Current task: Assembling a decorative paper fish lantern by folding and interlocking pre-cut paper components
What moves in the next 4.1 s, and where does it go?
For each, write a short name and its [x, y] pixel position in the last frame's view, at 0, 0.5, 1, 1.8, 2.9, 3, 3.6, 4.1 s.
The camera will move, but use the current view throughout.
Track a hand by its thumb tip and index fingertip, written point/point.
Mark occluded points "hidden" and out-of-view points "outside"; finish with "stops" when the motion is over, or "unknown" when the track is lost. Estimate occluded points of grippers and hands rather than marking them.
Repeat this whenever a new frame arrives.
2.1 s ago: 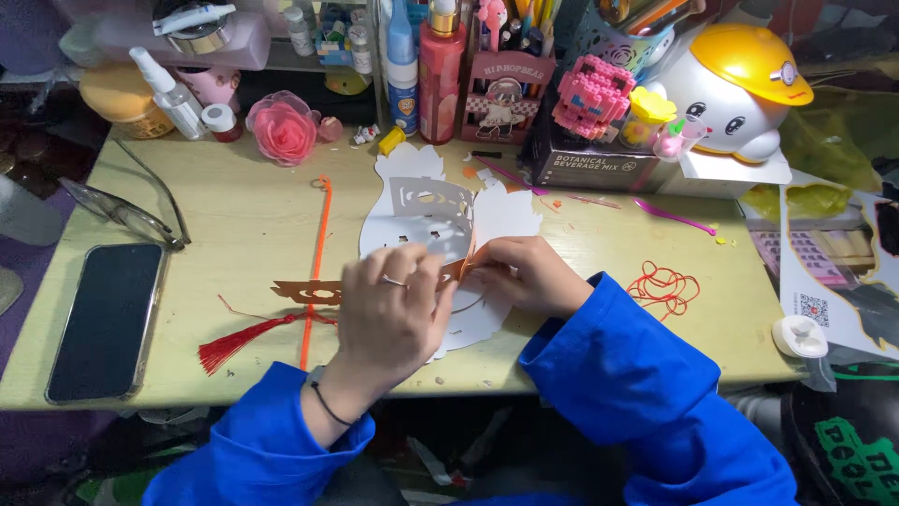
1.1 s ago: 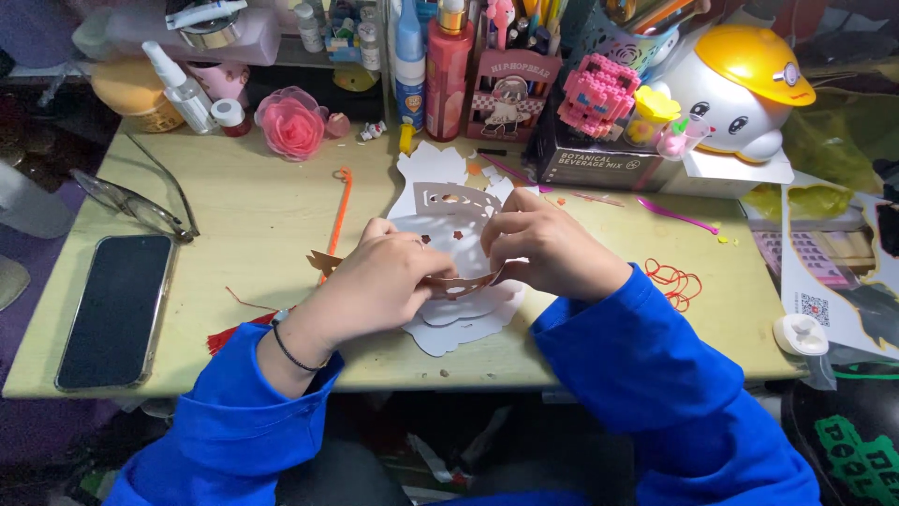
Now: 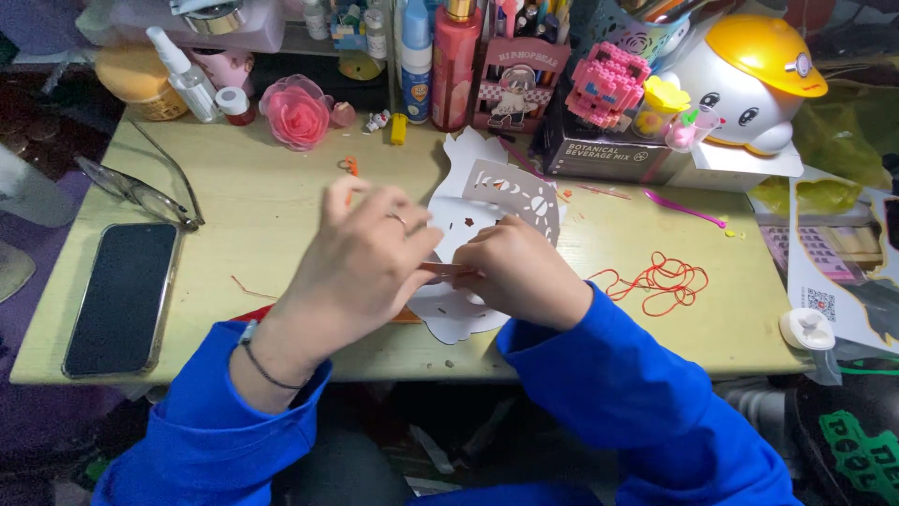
orange and white paper fish lantern: [478, 225] [469, 229] [476, 218] [481, 204] [491, 197] [492, 196] [492, 192] [487, 186]
left hand: [424, 271]/[425, 245] [465, 260]/[462, 267] [449, 241]/[468, 241] [443, 213]/[449, 214] [480, 243]/[486, 244] [473, 245]/[480, 248] [473, 236]/[480, 238] [475, 234]/[480, 237]
right hand: [466, 277]/[464, 284] [465, 307]/[462, 316] [485, 295]/[480, 292] [503, 263]/[486, 276] [486, 255]/[501, 253] [490, 249]/[507, 249] [492, 236]/[498, 238] [494, 228]/[507, 239]

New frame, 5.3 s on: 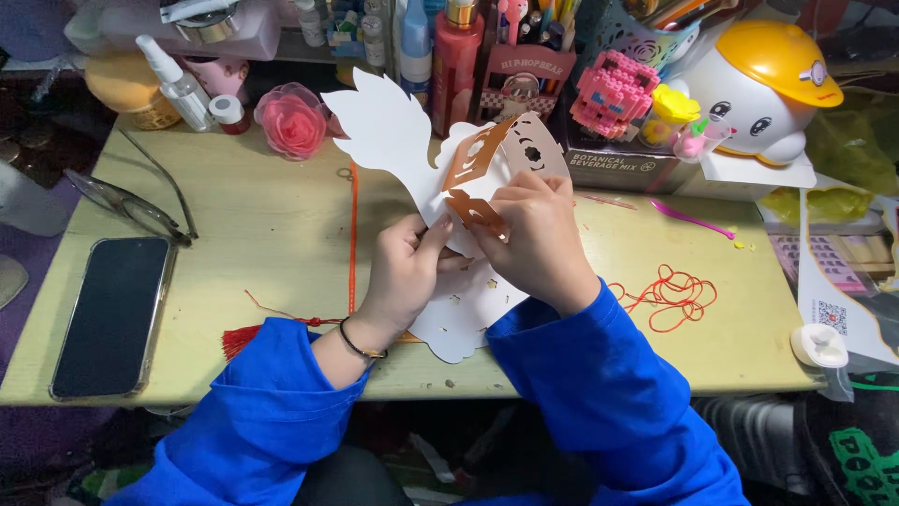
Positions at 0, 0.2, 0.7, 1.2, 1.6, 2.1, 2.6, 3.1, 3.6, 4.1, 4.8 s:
orange and white paper fish lantern: [475, 176] [483, 173] [485, 179] [482, 193] [487, 198] [485, 197] [485, 198] [494, 178] [483, 158] stops
left hand: [449, 216]/[455, 237] [455, 232]/[462, 238] [448, 221]/[452, 226] [442, 228]/[448, 234] [446, 230]/[460, 249] [448, 227]/[451, 239] [457, 243]/[455, 248] [457, 235]/[443, 255] [443, 216]/[427, 257] [457, 216]/[448, 257] [452, 226]/[443, 253]
right hand: [478, 226]/[495, 239] [481, 222]/[504, 239] [465, 228]/[487, 237] [465, 239]/[478, 237] [476, 224]/[484, 222] [475, 223]/[483, 220] [471, 229]/[480, 224] [491, 208]/[497, 211] [462, 230]/[472, 235] [468, 223]/[477, 228] [472, 217]/[484, 221]

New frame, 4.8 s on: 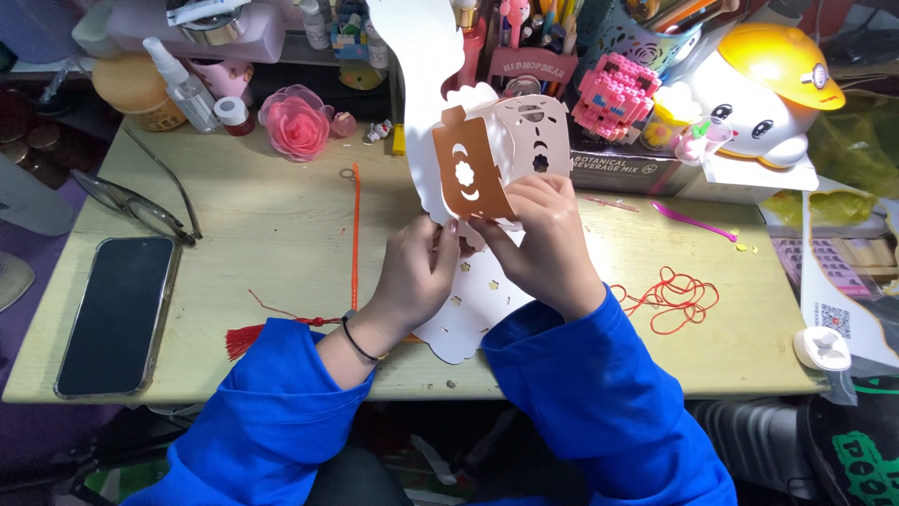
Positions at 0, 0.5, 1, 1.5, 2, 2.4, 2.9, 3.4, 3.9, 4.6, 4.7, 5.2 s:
orange and white paper fish lantern: [483, 155] [481, 153] [483, 154] [495, 162] [508, 179] [518, 175] [512, 139] [525, 136] stops
left hand: [454, 226]/[445, 253] [451, 223]/[461, 240] [450, 224]/[457, 241] [458, 218]/[458, 228] [481, 243]/[474, 248] [488, 247]/[475, 245] [459, 173]/[482, 213] [482, 188]/[429, 119] [489, 158]/[454, 179] [452, 192]/[448, 208] [455, 195]/[452, 209] [455, 215]/[467, 211]
right hand: [474, 217]/[486, 222] [473, 209]/[489, 218] [469, 213]/[485, 221] [475, 229]/[476, 217] [491, 232]/[497, 211] [508, 209]/[523, 195] [485, 190]/[493, 211] [504, 173]/[496, 165] [483, 196]/[473, 199] [468, 189]/[480, 196] [470, 186]/[480, 196] [483, 180]/[483, 197]

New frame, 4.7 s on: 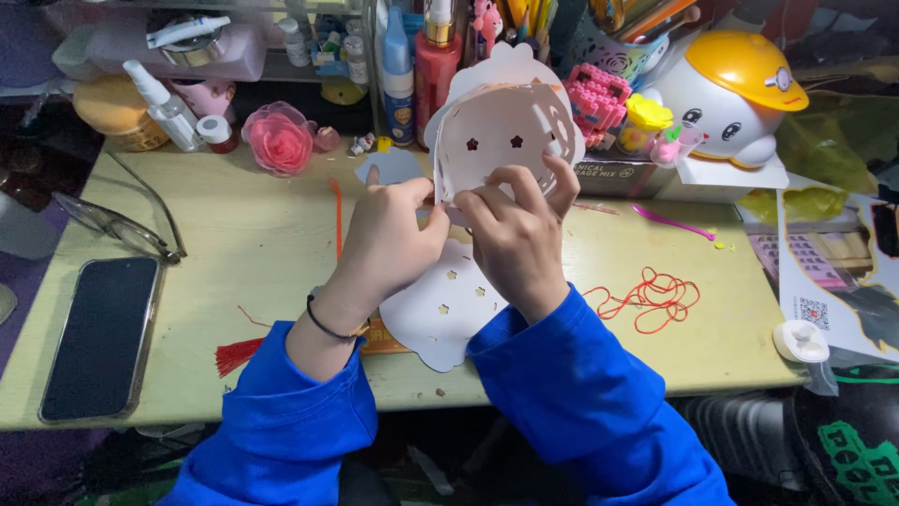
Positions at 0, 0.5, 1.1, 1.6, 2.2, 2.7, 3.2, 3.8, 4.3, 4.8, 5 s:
orange and white paper fish lantern: [497, 143] [499, 140] [480, 180] [485, 173] [480, 178] [483, 186] [480, 184] [484, 182] [471, 194] [468, 212] [458, 239]
left hand: [437, 205]/[435, 218] [437, 225]/[449, 220] [429, 204]/[446, 215] [450, 208]/[447, 204] [456, 213]/[451, 209] [464, 212]/[455, 214] [469, 225]/[451, 220] [453, 215]/[464, 214] [469, 242]/[456, 253] [400, 201]/[411, 201] [409, 204]/[398, 208]
right hand: [451, 196]/[461, 206] [463, 190]/[464, 206] [466, 209]/[477, 209] [460, 227]/[484, 221] [479, 218]/[486, 229] [486, 211]/[513, 158] [487, 217]/[497, 215] [476, 234]/[490, 236] [482, 241]/[479, 250] [482, 259]/[488, 274] [478, 277]/[482, 288]

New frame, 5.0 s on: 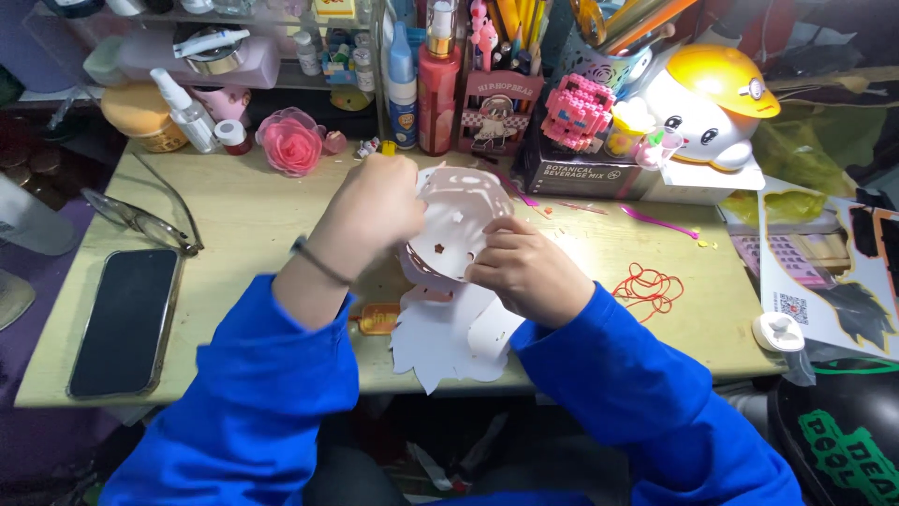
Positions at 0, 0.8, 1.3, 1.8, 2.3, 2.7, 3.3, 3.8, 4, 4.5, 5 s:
orange and white paper fish lantern: [455, 232] [459, 263] [468, 278] [469, 278] [468, 281] [467, 282] [476, 259] [497, 264] [492, 259] [487, 245] [494, 240]
left hand: [409, 200]/[399, 204] [413, 229]/[419, 229] [448, 228]/[451, 224] [443, 232]/[443, 228] [435, 231]/[433, 231] [432, 233]/[431, 233] [451, 191]/[439, 190] [479, 192]/[500, 195] [470, 186]/[494, 198] [468, 179]/[492, 197] [473, 176]/[490, 205]
right hand: [473, 267]/[477, 277] [491, 239]/[497, 221] [487, 241]/[489, 227] [486, 238]/[480, 225] [482, 234]/[473, 224] [480, 235]/[473, 226] [482, 214]/[484, 205] [506, 207]/[498, 208] [520, 208]/[502, 204] [511, 184]/[502, 187] [506, 182]/[501, 181]

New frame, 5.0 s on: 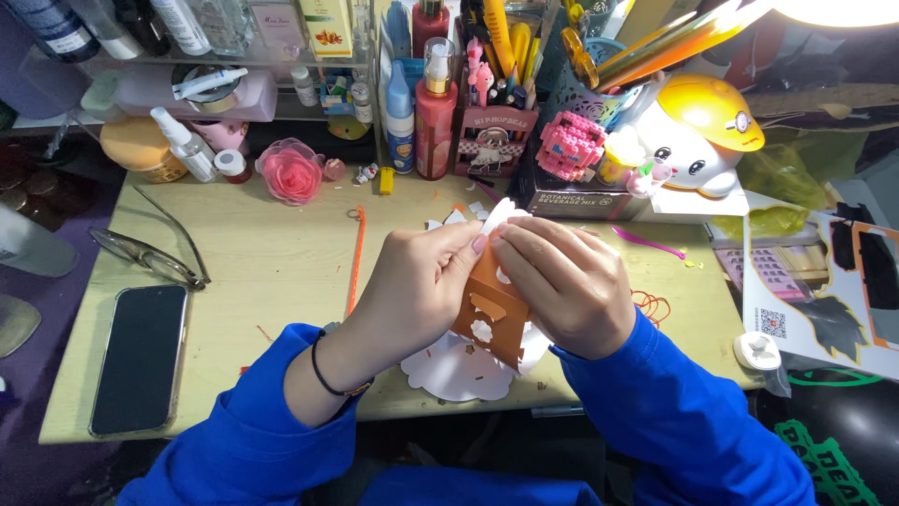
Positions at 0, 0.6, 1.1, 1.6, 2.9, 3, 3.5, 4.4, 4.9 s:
orange and white paper fish lantern: [492, 302] [482, 302] [477, 297] [473, 312] [467, 313] [467, 310] [462, 298] [504, 276] [509, 229]
left hand: [472, 237]/[488, 262] [465, 233]/[491, 236] [447, 248]/[460, 230] [468, 216]/[493, 233] [401, 270]/[416, 273] [439, 244]/[456, 248] [469, 251]/[481, 239] [429, 266]/[445, 271] [456, 256]/[466, 236]
right hand: [503, 260]/[498, 250] [494, 258]/[490, 251] [497, 242]/[487, 222] [503, 256]/[487, 239] [491, 261]/[501, 255] [495, 259]/[502, 254] [495, 247]/[496, 239] [570, 264]/[556, 254] [543, 286]/[541, 264]

